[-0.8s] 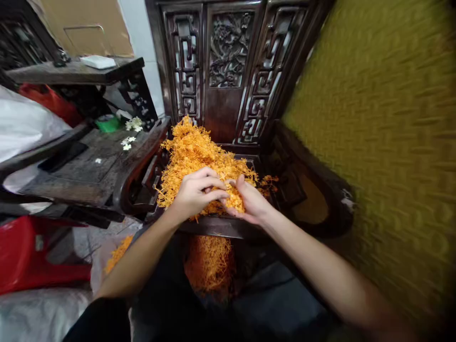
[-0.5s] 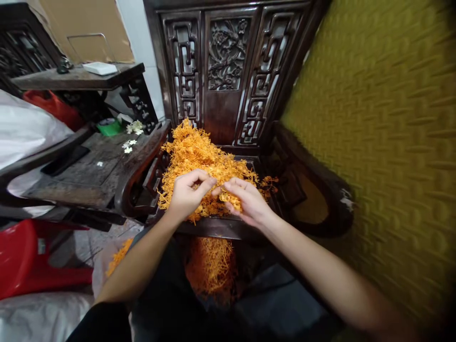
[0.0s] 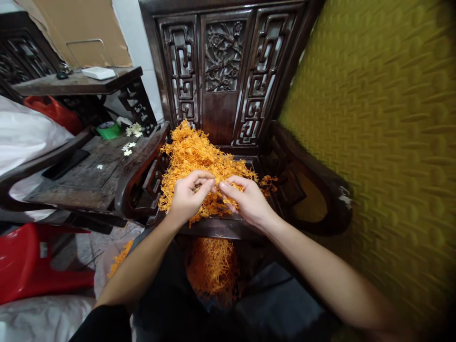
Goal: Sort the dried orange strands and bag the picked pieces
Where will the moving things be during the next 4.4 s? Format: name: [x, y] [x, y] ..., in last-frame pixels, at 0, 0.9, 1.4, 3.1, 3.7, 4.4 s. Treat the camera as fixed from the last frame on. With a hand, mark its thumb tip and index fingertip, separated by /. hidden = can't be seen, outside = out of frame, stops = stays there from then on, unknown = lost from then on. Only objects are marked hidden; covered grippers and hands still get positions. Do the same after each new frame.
dried orange sprig: [221, 192] [223, 187] [229, 326] hidden hidden hidden
dried orange sprig: hidden hidden hidden hidden [255, 166] [225, 166]
left hand: [215, 183]/[213, 179] [221, 175]/[217, 176] [164, 238]/[170, 238] [124, 235]/[119, 245] [239, 196]/[237, 194] [217, 163]/[219, 168]
right hand: [220, 186]/[221, 193] [223, 184]/[218, 181] [279, 163]/[276, 166] unknown

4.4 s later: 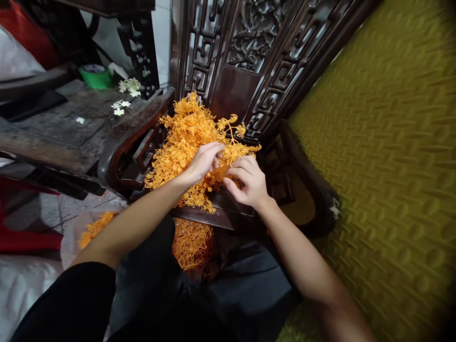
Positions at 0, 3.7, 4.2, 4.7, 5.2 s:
dried orange sprig: [234, 152] hidden [322, 139] [235, 165] [231, 165]
left hand: [225, 147]/[225, 154] [178, 137]/[177, 134] [197, 125]/[194, 115] [237, 156]/[239, 156] [240, 157]/[237, 151]

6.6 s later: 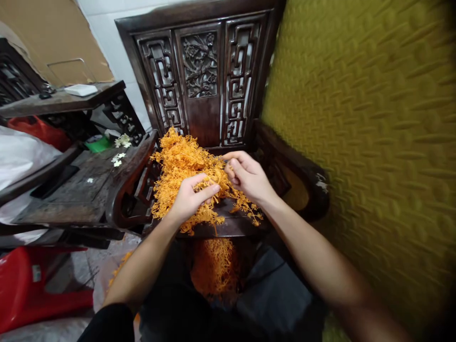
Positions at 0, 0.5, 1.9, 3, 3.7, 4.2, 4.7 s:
dried orange sprig: [211, 183] [208, 190] [198, 187] [203, 178] [157, 158] [196, 182] [179, 183]
left hand: [221, 186]/[213, 191] [221, 193]/[206, 200] [207, 178]/[202, 183] [200, 169]/[187, 160] [170, 152]/[160, 150] [199, 160]/[194, 158] [208, 172]/[207, 173]
right hand: [232, 159]/[228, 163] [217, 180]/[215, 176] unknown

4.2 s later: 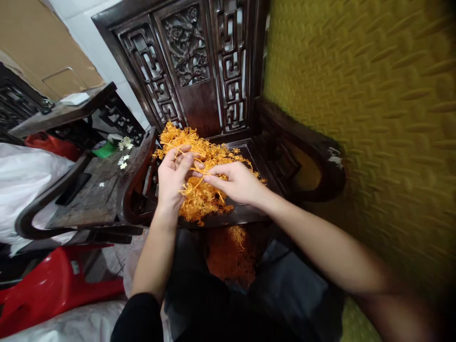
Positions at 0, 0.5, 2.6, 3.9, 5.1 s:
dried orange sprig: [192, 175] [176, 178] [206, 207] [211, 172] [156, 158]
left hand: [191, 152]/[188, 151] [203, 163]/[203, 164] [215, 174]/[212, 192] [215, 174]/[212, 170] [169, 154]/[166, 165]

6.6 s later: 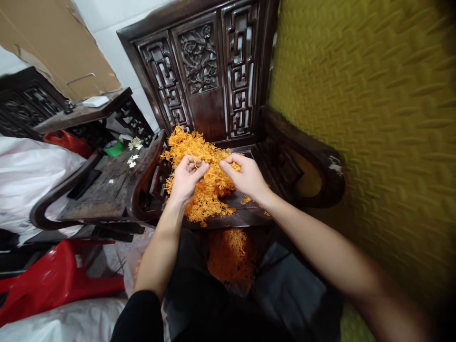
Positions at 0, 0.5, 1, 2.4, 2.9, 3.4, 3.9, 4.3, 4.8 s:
dried orange sprig: [202, 164] [175, 164] [175, 164] [153, 159] [179, 166] [216, 159] [200, 171] [206, 180] [160, 187]
handful of orange pieces: [234, 166] [246, 159] [260, 154] [237, 163] [242, 161] [249, 158] [244, 170] [235, 174] [262, 151]
left hand: [208, 162]/[197, 164] [197, 161]/[185, 165] [188, 159]/[177, 164] [169, 153]/[164, 163] [181, 152]/[176, 164] [216, 179]/[213, 164] [194, 168]/[202, 158] [217, 172]/[213, 168] [191, 159]/[187, 166]
right hand: [221, 161]/[223, 167] [229, 156]/[229, 157] [255, 139]/[260, 140] [221, 161]/[219, 167] [205, 169]/[208, 178] [232, 153]/[230, 158] [227, 165]/[232, 174] [217, 177]/[222, 178] [240, 152]/[245, 155]

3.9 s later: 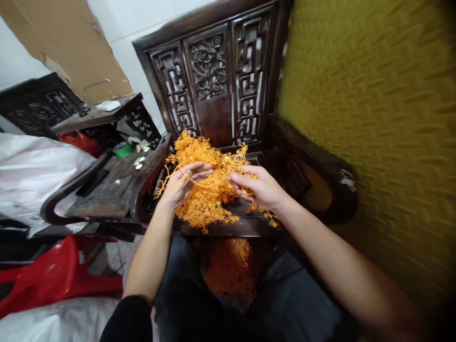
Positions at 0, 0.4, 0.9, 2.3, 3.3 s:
dried orange sprig: [203, 179] [208, 187] [163, 192] [192, 202] hidden
handful of orange pieces: [247, 181] [238, 183] [267, 161] [235, 182] [296, 158]
left hand: [197, 175]/[205, 165] [219, 181]/[216, 176] [195, 166]/[190, 173] [218, 189]/[217, 191] [265, 211]/[260, 209]
right hand: [230, 175]/[235, 183] [220, 185]/[225, 187] [245, 161]/[250, 164] [226, 184]/[222, 185] [287, 142]/[285, 142]

